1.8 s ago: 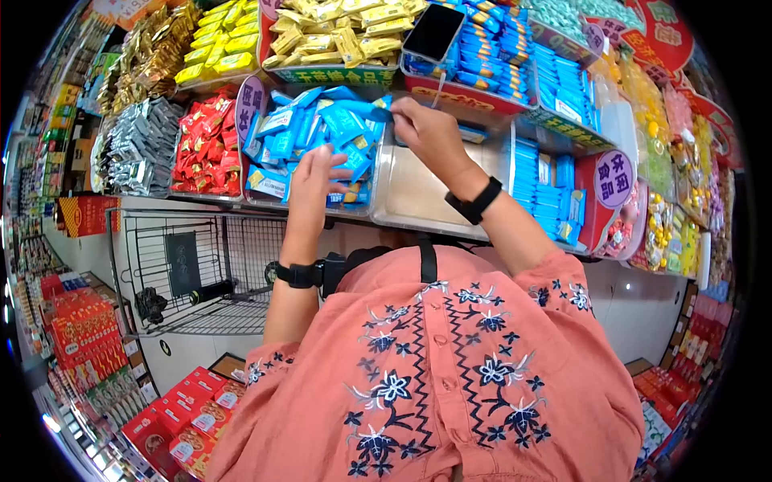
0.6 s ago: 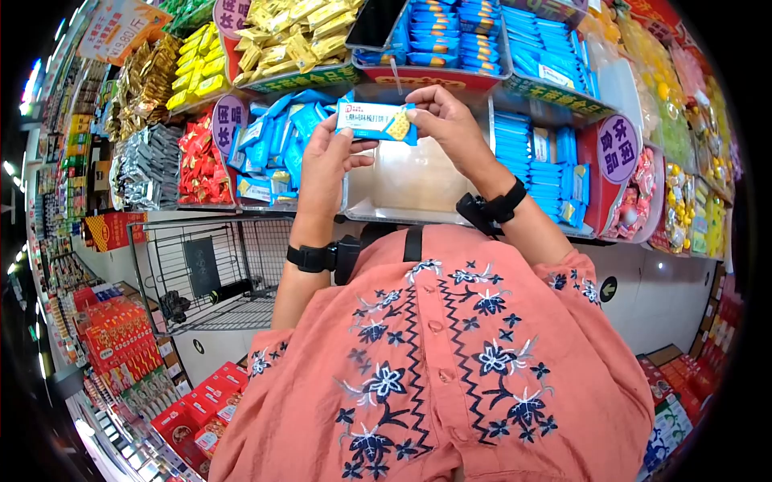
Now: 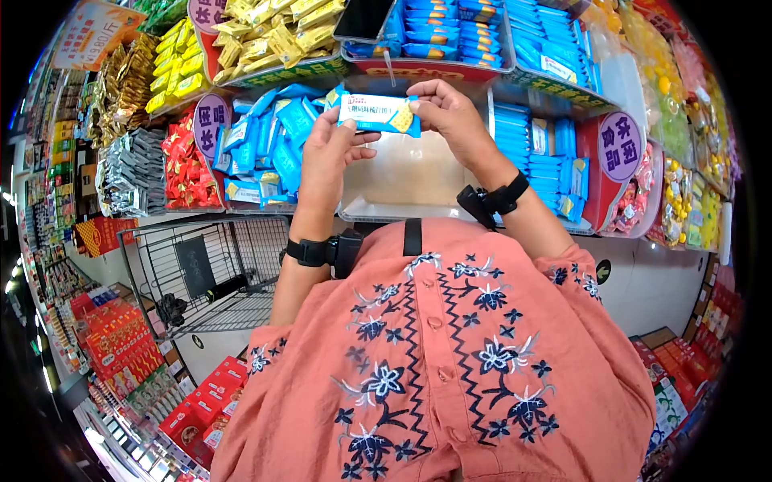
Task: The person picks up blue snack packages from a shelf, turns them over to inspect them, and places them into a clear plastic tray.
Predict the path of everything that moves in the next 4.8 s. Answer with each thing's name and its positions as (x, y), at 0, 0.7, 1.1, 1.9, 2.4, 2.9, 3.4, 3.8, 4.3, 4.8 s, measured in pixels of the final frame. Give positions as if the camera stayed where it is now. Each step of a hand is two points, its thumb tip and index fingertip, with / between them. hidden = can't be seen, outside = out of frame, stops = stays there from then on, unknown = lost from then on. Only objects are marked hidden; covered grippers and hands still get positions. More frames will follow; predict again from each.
blue and white cracker packet: (379, 113) (388, 107) (392, 105) (388, 108) (388, 108) (387, 109) stops
right hand: (414, 103)/(409, 94) (430, 90)/(422, 81) (437, 87)/(426, 78) (436, 89)/(425, 77) (437, 89)/(425, 77) (435, 90)/(423, 77) (433, 93)/(421, 81) (432, 94)/(420, 82) (436, 94)/(421, 82) (439, 94)/(424, 81)

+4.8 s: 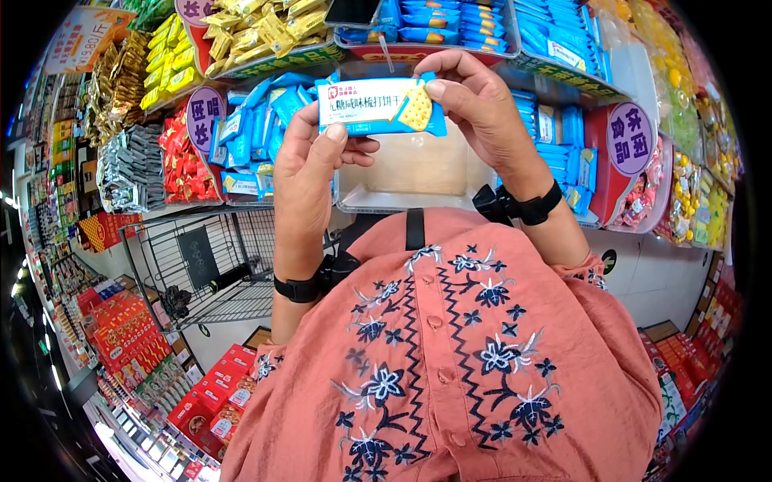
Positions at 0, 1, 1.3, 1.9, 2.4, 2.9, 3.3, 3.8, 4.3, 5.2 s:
left hand: (336, 122)/(340, 105) (334, 129)/(340, 111) (335, 131)/(340, 112) (336, 131)/(340, 111) (336, 130)/(341, 111) (337, 132)/(342, 110) (335, 130)/(342, 111) (336, 128)/(343, 111) (337, 128)/(344, 112) (344, 125)/(352, 116)
right hand: (435, 83)/(419, 69) (440, 85)/(423, 70) (439, 84)/(422, 69) (438, 83)/(422, 69) (439, 84)/(422, 69) (439, 85)/(423, 70) (439, 84)/(422, 71) (438, 84)/(422, 72) (435, 86)/(420, 75) (424, 96)/(414, 89)

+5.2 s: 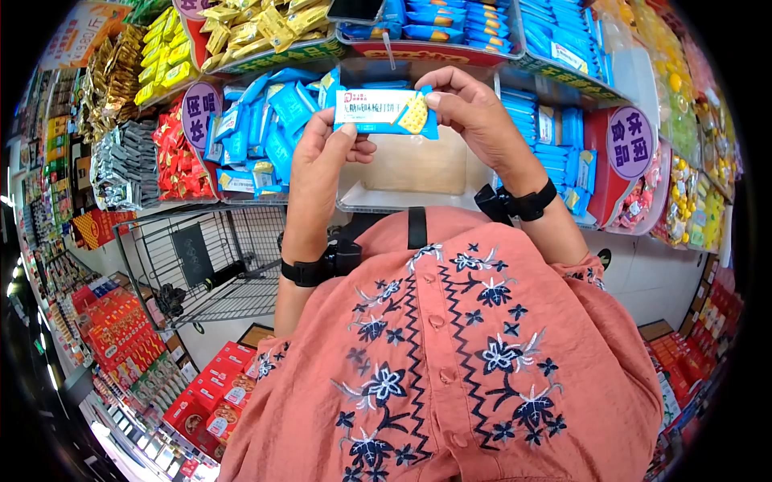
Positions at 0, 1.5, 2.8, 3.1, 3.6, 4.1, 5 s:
blue and white cracker packet: (386, 112) (358, 124) (330, 176) stops
blue and white cracker packet: (292, 106) (281, 104) (255, 131) (268, 132) (306, 159) (313, 104) (307, 124)
left hand: (347, 124)/(355, 115) (299, 116)/(285, 108) (236, 150)/(238, 147) (239, 151)/(244, 146) (283, 104)/(291, 106) (310, 133)/(315, 118) (298, 142)/(304, 133)
right hand: (432, 96)/(420, 89) (374, 109)/(366, 103) (333, 146)/(335, 140) (335, 80)/(330, 92) (329, 124)/(325, 125) (356, 91)/(345, 78) (352, 106)/(338, 90)

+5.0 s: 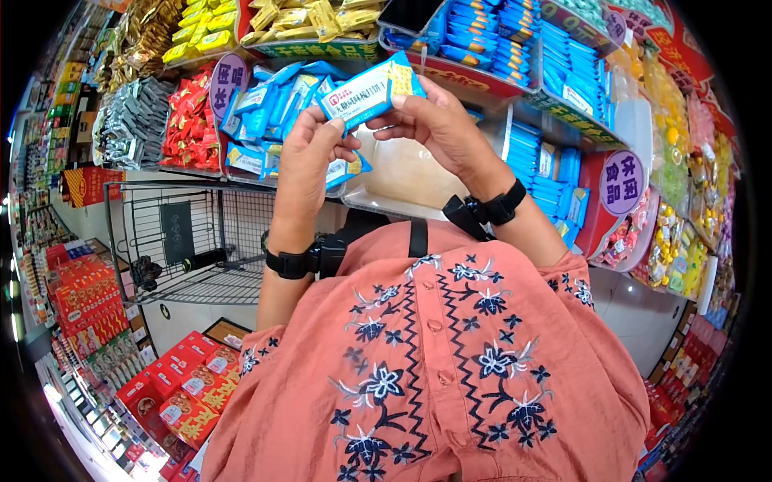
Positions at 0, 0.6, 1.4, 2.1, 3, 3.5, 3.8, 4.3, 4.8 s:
blue and white cracker packet: (370, 93) (364, 97) (358, 107) (343, 128) (342, 133) stops
left hand: (337, 119)/(342, 114) (329, 121)/(333, 113) (309, 175)/(313, 166) (322, 202)/(328, 183) (320, 203)/(324, 184) stops
right hand: (398, 96)/(383, 82) (388, 102)/(375, 89) (375, 109)/(370, 103) (362, 124)/(356, 125) (359, 129)/(353, 130) (360, 130)/(353, 129) (360, 130)/(354, 129) (360, 135)/(355, 135) (361, 135)/(358, 138)

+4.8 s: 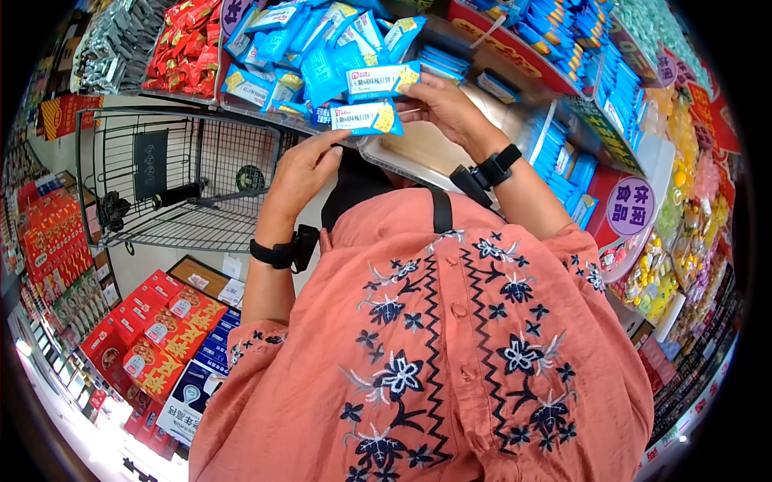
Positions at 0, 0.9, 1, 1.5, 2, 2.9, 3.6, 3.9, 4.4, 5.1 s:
blue and white cracker packet: (382, 80) (393, 69) (398, 65) (407, 58) (404, 62) (384, 81) (389, 75) (366, 82) stops
left hand: (336, 151)/(344, 132) (334, 136)/(341, 114) (336, 127)/(343, 106) (349, 108)/(356, 84) (343, 112)/(347, 89) (327, 132)/(324, 108) (330, 133)/(327, 109) (330, 131)/(327, 108) (336, 117)/(332, 95) (341, 116)/(340, 98)
right hand: (404, 84)/(396, 86) (420, 75)/(408, 76) (426, 70)/(414, 71) (445, 66)/(427, 65) (439, 71)/(424, 69) (406, 86)/(397, 83) (409, 82)/(401, 80) (385, 86)/(382, 87) (487, 79)/(495, 73) (491, 92)/(497, 82)

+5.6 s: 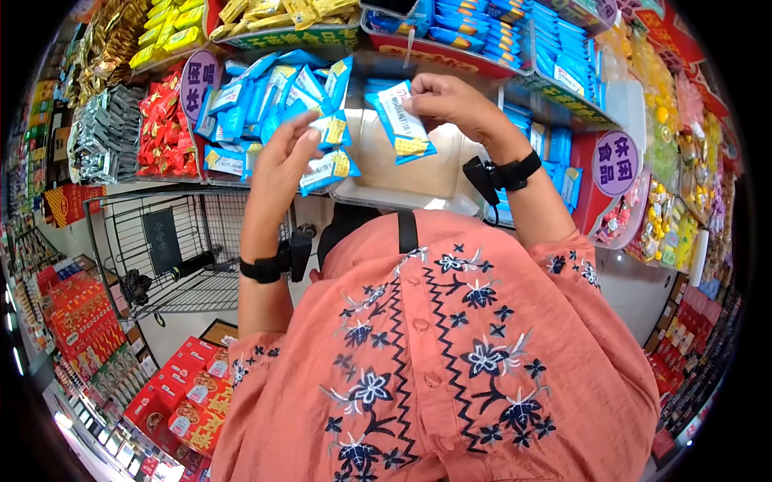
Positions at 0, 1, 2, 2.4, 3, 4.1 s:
small stack of blue cracker packets: (403, 122) (357, 113) (354, 106) (341, 116) (346, 110) (341, 120)
left hand: (314, 133)/(318, 119) (318, 113)/(321, 105) (284, 112)/(291, 105) (276, 126)/(282, 119) (261, 144)/(267, 137) (266, 151)/(272, 145)
right hand: (405, 102)/(411, 104) (370, 103)/(365, 104) (370, 96)/(365, 97) (356, 107)/(352, 106) (362, 98)/(363, 101) (354, 107)/(358, 110)

